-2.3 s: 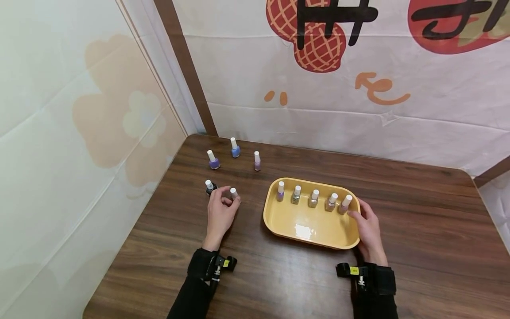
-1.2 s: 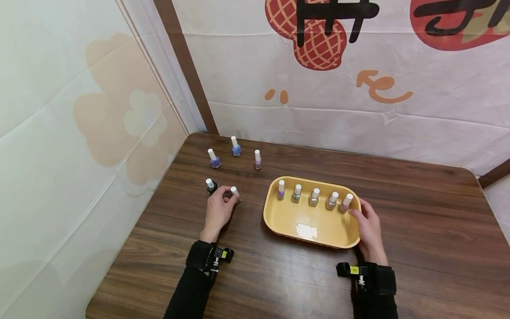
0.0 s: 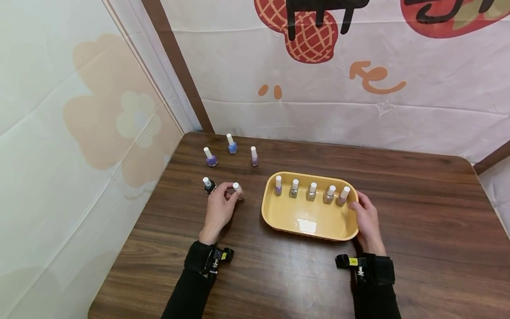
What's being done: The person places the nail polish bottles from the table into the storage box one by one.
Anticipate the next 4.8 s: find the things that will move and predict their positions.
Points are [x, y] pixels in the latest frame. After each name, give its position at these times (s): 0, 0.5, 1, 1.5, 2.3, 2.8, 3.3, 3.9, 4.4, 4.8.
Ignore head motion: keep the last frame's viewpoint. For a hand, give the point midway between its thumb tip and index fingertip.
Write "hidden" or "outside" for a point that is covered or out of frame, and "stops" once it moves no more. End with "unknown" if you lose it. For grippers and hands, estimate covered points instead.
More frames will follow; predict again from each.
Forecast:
pale pink nail polish bottle: [238, 191] [250, 191] [263, 194] [269, 198] [272, 204] stops
left hand: [228, 188] [240, 190] [253, 193] [260, 196] [262, 201] stops

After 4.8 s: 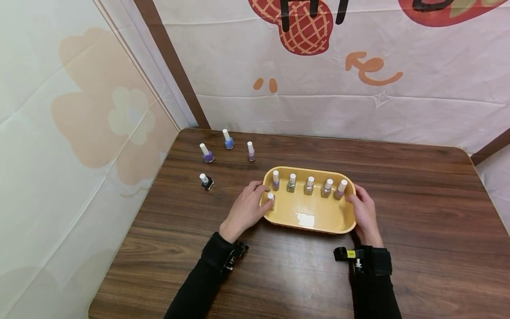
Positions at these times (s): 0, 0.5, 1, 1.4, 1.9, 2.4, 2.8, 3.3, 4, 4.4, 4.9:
left hand: [260, 196] [241, 184] [198, 175] [190, 178] [194, 180] [195, 179] [194, 179] [194, 179] [195, 180] [197, 181] [199, 181]

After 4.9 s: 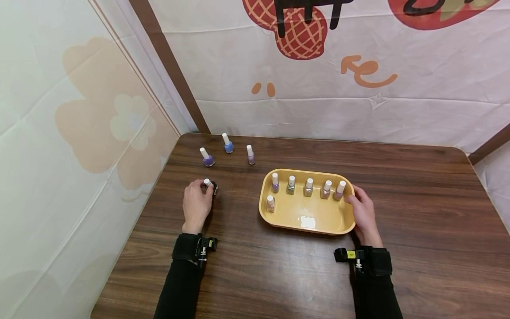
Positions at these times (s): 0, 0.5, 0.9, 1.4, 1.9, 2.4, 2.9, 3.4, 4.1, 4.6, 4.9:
black nail polish bottle: [210, 186] [214, 186] [218, 186] [224, 185] [230, 186] [237, 185] [248, 185] [259, 187] [273, 190] [280, 192] [284, 195]
left hand: [199, 184] [203, 184] [206, 185] [213, 184] [219, 185] [226, 184] [237, 184] [248, 187] [262, 188] [269, 191] [273, 193]

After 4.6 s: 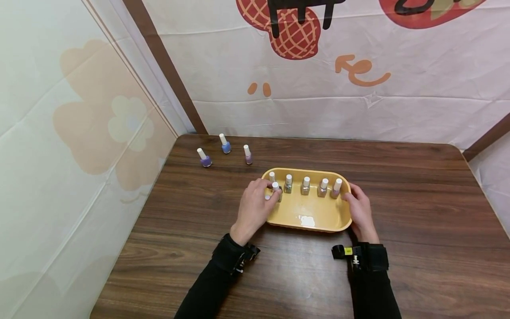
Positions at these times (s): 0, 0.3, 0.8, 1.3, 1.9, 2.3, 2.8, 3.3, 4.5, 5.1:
black nail polish bottle: [277, 191] [281, 193] [284, 197] [286, 199] [286, 202] stops
left hand: [266, 190] [270, 192] [274, 195] [275, 198] [275, 200] [276, 201] [275, 202] [276, 203] [277, 203] [276, 196]

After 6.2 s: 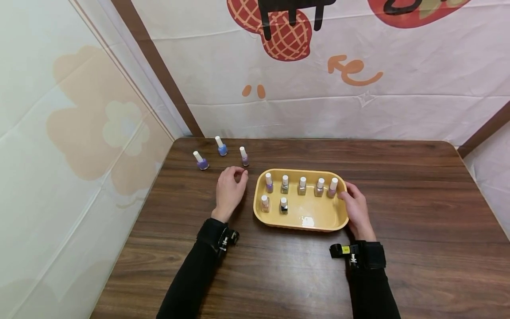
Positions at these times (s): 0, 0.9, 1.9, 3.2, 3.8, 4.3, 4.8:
left hand: [236, 171] [233, 157] [235, 155] [235, 155] [235, 155] stops

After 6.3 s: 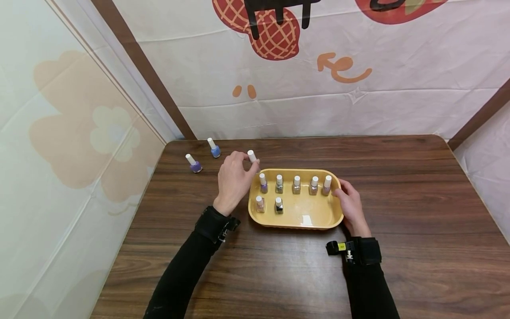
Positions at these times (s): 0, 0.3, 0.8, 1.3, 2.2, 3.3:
lilac nail polish bottle: [253, 159] [260, 164] [269, 172] [278, 178] [290, 189] [298, 199]
left hand: [244, 161] [249, 167] [258, 175] [268, 180] [278, 190] [287, 200]

